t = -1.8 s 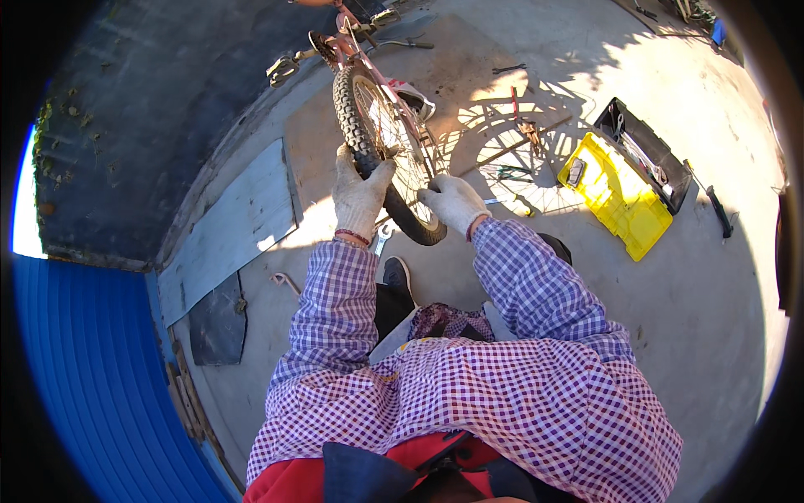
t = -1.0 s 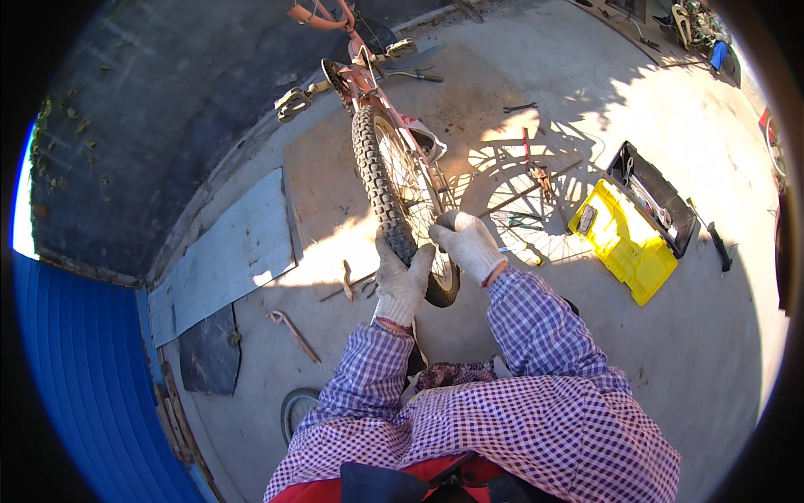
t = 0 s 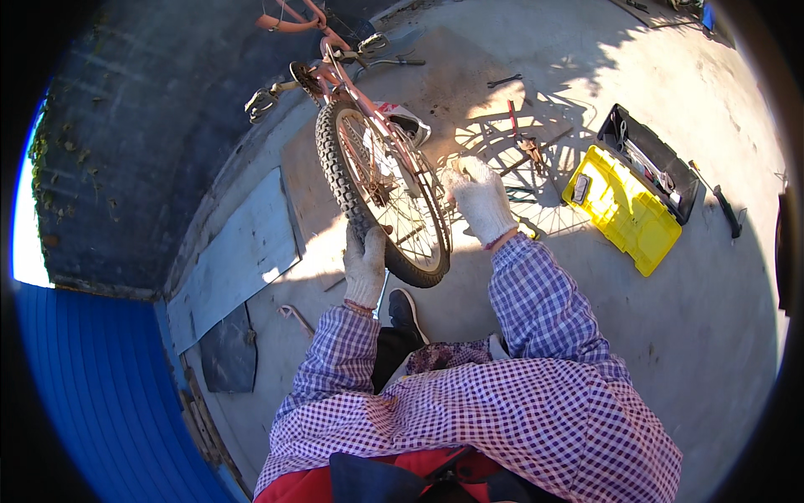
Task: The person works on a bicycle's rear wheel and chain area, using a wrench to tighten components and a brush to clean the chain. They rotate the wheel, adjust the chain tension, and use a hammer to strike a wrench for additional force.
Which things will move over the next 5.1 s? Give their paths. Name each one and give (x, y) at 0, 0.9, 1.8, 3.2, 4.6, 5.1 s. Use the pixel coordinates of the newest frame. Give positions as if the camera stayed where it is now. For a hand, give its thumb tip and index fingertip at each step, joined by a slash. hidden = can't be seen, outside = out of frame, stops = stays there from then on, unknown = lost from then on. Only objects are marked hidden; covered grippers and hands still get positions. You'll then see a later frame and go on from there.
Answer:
bicycle rear wheel with knobby tire: (383, 192) (376, 187) (362, 181) stops
left hand: (373, 228)/(370, 219) (322, 147)/(341, 150) (388, 247)/(390, 235) (381, 219)/(382, 220) (318, 217)/(312, 238) (323, 240)/(313, 259)
right hand: (448, 183)/(448, 179) (450, 183)/(458, 175) (445, 206)/(452, 208) (448, 186)/(448, 192) (548, 160)/(554, 161) (550, 182)/(556, 176)

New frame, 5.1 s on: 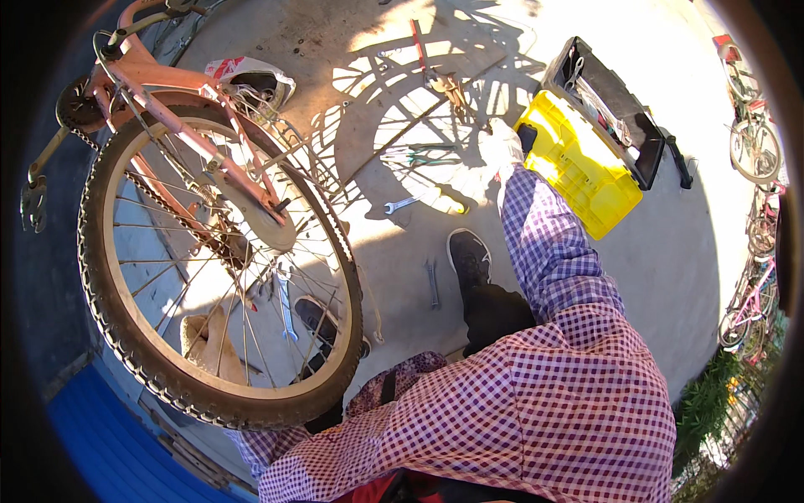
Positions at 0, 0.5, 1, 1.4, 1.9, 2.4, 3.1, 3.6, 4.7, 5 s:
rusty metal kickstand: (457, 98) (456, 93) (477, 91) hidden outside outside outside outside (367, 292) (338, 255)
left hand: (215, 303)/(214, 331) (211, 300)/(203, 328) (183, 343)/(189, 360) (316, 438)/(305, 420) (342, 492)/(331, 455) outside (397, 487)/(339, 445) (399, 432)/(354, 388) (411, 373)/(398, 334) (428, 348)/(421, 318)
right hand: (483, 136)/(489, 126) (476, 122)/(480, 121) (491, 135)/(473, 138) (499, 393)/(449, 368) (390, 492)/(376, 470) outside/(432, 502) (444, 412)/(433, 423) (444, 383)/(428, 396) (379, 228)/(378, 248) (377, 219)/(379, 240)

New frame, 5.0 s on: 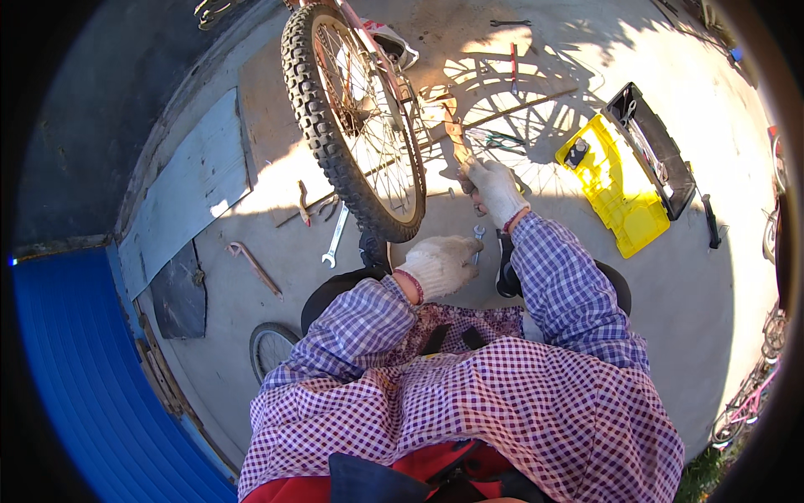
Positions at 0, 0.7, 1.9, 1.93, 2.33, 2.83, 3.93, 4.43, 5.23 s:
rusty metal kickstand: (456, 138) (461, 138) (445, 138) (446, 137) (445, 140) (432, 143) (402, 152) (396, 153) (395, 158)
left hand: (474, 269)/(473, 249) (464, 265)/(457, 251) (461, 271)/(455, 256) (459, 270)/(456, 257) (461, 275)/(458, 256) (459, 268)/(459, 246) (386, 117)/(375, 109) (389, 117)/(374, 111) (395, 132)/(377, 122)
right hand: (467, 160)/(462, 179) (467, 168)/(464, 182) (454, 188)/(453, 179) (455, 190)/(453, 178) (464, 209)/(452, 176) (449, 195)/(443, 180) (410, 201)/(409, 204) (413, 204)/(399, 195) (405, 209)/(393, 194)

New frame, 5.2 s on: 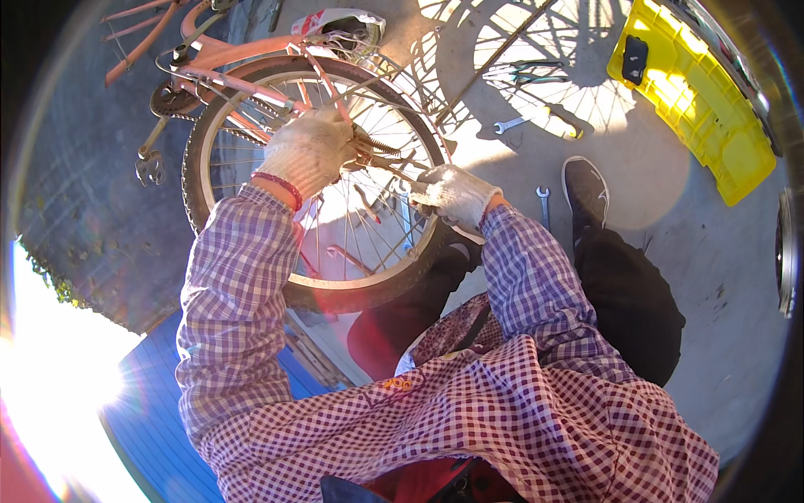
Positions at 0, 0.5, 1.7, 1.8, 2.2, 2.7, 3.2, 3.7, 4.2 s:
rusty metal kickstand: (383, 161) (392, 161) (398, 153) (402, 154) (439, 145) (452, 137) (463, 125) (449, 139) (444, 141)
left hand: (355, 146)/(338, 140) (353, 154)/(342, 144) (160, 225)/(147, 211) (189, 246)/(182, 238) (254, 226)/(250, 215) (268, 223)/(269, 205) (274, 227)/(273, 211) (260, 236)/(265, 227) (245, 248)/(259, 247)
right hand: (426, 203)/(408, 190) (431, 177)/(456, 170) (392, 171)/(393, 152) (395, 168)/(389, 135) (430, 159)/(435, 138) (436, 154)/(451, 133) (455, 136)/(477, 127) (440, 150)/(444, 149) (435, 157)/(442, 139)

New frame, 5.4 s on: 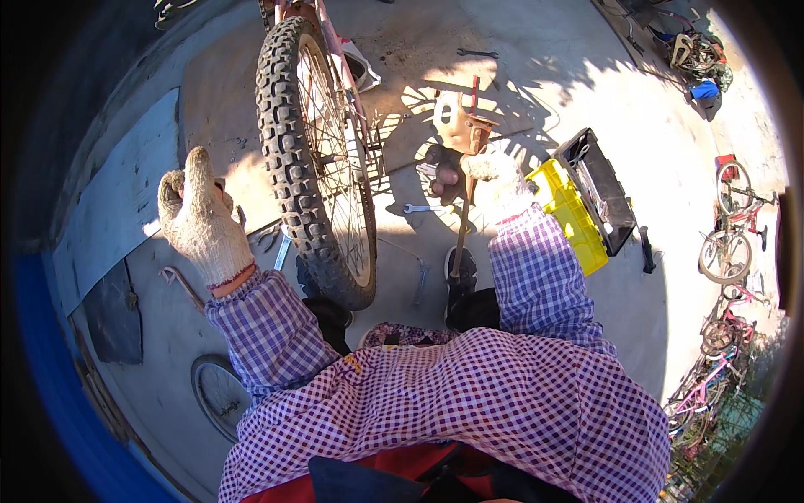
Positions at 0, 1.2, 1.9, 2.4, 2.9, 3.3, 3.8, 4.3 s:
rusty metal kickstand: (467, 153) (447, 115) (438, 155) (414, 259) (393, 279) (399, 283) (426, 290) (430, 251)
left hand: (197, 147)/(198, 181) (206, 213)/(211, 236) (250, 189)/(248, 202) (418, 306)/(408, 272) (369, 328)/(359, 300) (359, 336)/(343, 293) (396, 341)/(378, 297) (407, 299)/(391, 279)
right hand: (466, 161)/(446, 137) (449, 112)/(430, 102) (426, 148)/(428, 122) (408, 268)/(414, 227) (421, 321)/(409, 271) (445, 301)/(443, 263) (467, 289)/(464, 255) (536, 237)/(534, 221)

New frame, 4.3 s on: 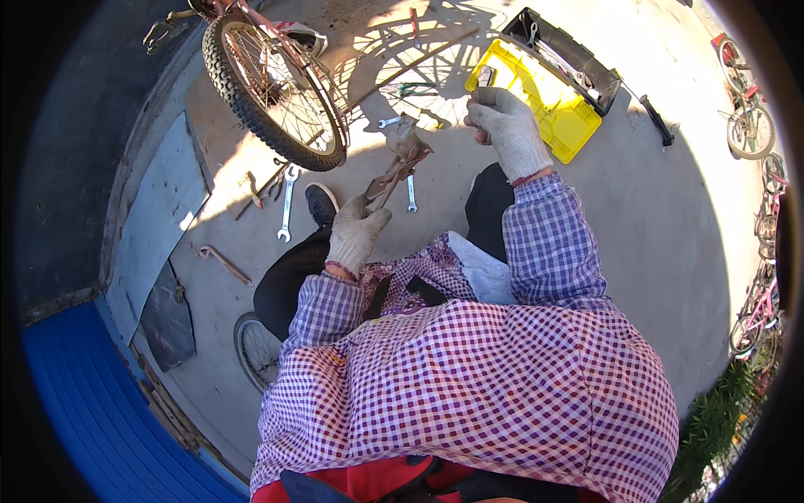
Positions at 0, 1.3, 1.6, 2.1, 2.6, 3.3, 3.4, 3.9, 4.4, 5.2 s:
rusty metal kickstand: (397, 166) (463, 173) (464, 176) (458, 172) (453, 170) (448, 182) (448, 186) (438, 191) (439, 193) (436, 201)
left hand: (386, 215)/(372, 205) (439, 204)/(433, 192) (438, 214)/(433, 207) (439, 215)/(432, 215) (427, 198)/(423, 204) (417, 217)/(416, 218) (416, 220)/(416, 221) (414, 224)/(406, 231) (415, 220)/(407, 227) (410, 230)/(403, 236)
right hand: (471, 107)/(472, 98) (494, 176)/(498, 161) (492, 186)/(495, 167) (500, 207)/(510, 203) (504, 217)/(508, 205) (513, 181)/(511, 175) (522, 176)/(519, 171) (584, 94)/(590, 93) (576, 71)/(584, 65) (580, 84)/(583, 85)

